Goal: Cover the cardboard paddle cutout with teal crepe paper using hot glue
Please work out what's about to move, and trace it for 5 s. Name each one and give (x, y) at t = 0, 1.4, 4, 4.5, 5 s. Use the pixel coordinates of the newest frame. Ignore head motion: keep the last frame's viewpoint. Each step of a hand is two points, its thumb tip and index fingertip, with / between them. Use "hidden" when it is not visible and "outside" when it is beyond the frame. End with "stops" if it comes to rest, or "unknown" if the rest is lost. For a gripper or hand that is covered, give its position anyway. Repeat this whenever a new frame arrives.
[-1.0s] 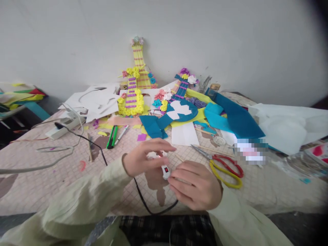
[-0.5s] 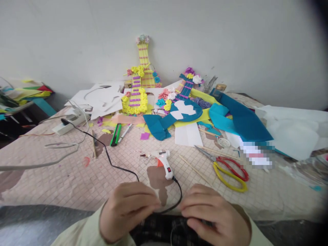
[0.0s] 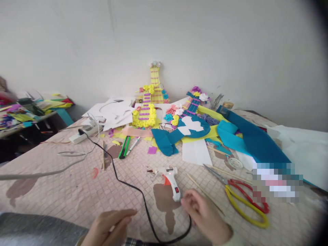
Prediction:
white hot glue gun: (170, 178) (165, 177) hidden hidden (136, 173)
translucent glue stick: hidden hidden hidden (259, 114) (222, 132)
large teal crepe paper sheet: (252, 141) (252, 141) (276, 134) (266, 136) (266, 136)

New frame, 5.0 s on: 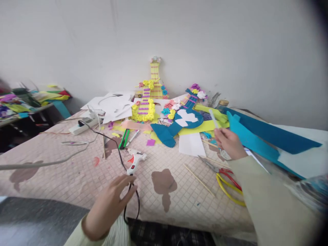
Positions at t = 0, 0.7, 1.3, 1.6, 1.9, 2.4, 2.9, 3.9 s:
white hot glue gun: (136, 160) (141, 154) (166, 129) (164, 132) (162, 131) (162, 131) (163, 132) (166, 136)
translucent glue stick: (215, 124) (180, 142) (209, 148) (197, 146) (198, 142) (198, 142) (200, 144) (200, 145)
left hand: (136, 187)/(137, 181) (138, 164)/(134, 167) (169, 138)/(164, 140) (162, 138)/(161, 143) (164, 142)/(160, 143) (165, 143)/(161, 143) (165, 144)/(162, 144) (169, 149)/(165, 148)
right hand: (210, 133)/(212, 139) (180, 140)/(179, 138) (201, 141)/(193, 138) (197, 147)/(194, 143) (201, 143)/(197, 140) (199, 143)/(195, 140) (201, 143)/(196, 141) (201, 146)/(196, 142)

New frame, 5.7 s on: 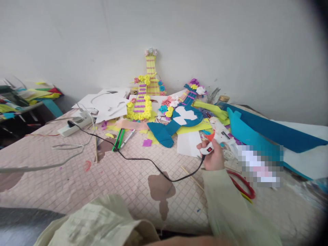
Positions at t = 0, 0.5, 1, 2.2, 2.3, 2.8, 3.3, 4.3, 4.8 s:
teal-covered cardboard paddle: (173, 127) (173, 127) hidden (150, 97) (159, 101) (171, 116) (168, 129) (172, 127) (186, 120)
white hot glue gun: (215, 137) (218, 139) (223, 138) (172, 181) stops
right hand: (213, 139)/(205, 138) (211, 140)/(205, 139) (210, 139)/(202, 140) (178, 149)/(180, 157) (178, 143)/(173, 141) (194, 148)/(193, 141) (198, 157)/(196, 146) (203, 156)/(199, 144) (206, 163)/(202, 151)

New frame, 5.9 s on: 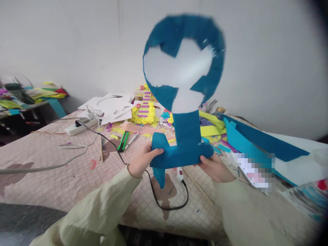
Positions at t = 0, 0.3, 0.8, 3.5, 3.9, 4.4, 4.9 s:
teal-covered cardboard paddle: (187, 124) (176, 127) (166, 125) (155, 136) stops
red and yellow scissors: (235, 178) (235, 178) (235, 178) (188, 206) (185, 201) (182, 205) (181, 205)
left hand: (166, 149)/(165, 147) (170, 149)/(166, 138) (160, 135)/(161, 132) (175, 145)/(172, 152) (176, 148)/(174, 156) (174, 148)/(172, 156) (173, 148)/(171, 155)
right hand: (200, 156)/(198, 149) (199, 153)/(194, 146) (192, 125)/(189, 124) (185, 230)/(174, 234) outside/(172, 222) (177, 228)/(168, 225) (180, 217)/(171, 228)

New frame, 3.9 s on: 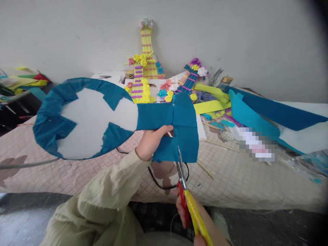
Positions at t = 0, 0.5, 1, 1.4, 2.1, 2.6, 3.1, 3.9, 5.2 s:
teal-covered cardboard paddle: (147, 116) (146, 117) (145, 117) (145, 117) (145, 120) (145, 120) (144, 120) (145, 121) (131, 107)
red and yellow scissors: (184, 187) (181, 188) (180, 187) (181, 187) (180, 187) (179, 186) (179, 185) (178, 184) (237, 165)
left hand: (173, 126)/(171, 135) (171, 127)/(169, 135) (170, 126)/(167, 135) (169, 127)/(168, 135) (171, 129)/(168, 138) (171, 130)/(168, 139) (170, 130)/(169, 138) (170, 131)/(168, 139) (156, 118)/(153, 126)
right hand: (190, 238)/(172, 199) (178, 205)/(169, 201) (181, 194)/(172, 203) (182, 202)/(172, 204) (179, 196)/(170, 202) (176, 200)/(168, 201) (176, 200)/(168, 202) (175, 204)/(169, 203) (237, 174)/(238, 163)

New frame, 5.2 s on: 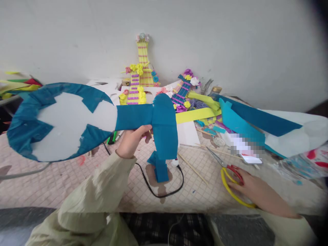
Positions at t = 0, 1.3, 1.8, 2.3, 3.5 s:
teal-covered cardboard paddle: (127, 117) (73, 117) (157, 118) (167, 117) (165, 117)
teal crepe paper offcut: (159, 167) (206, 113) (215, 123) stops
left hand: (151, 126)/(148, 134) (106, 130)/(98, 141) (170, 136)/(167, 139) (179, 135)/(172, 140) (170, 134)/(164, 138)
right hand: (228, 179)/(229, 168) (206, 100)/(206, 98) (188, 124)/(182, 122) (192, 129)/(190, 126) (190, 125)/(186, 122)

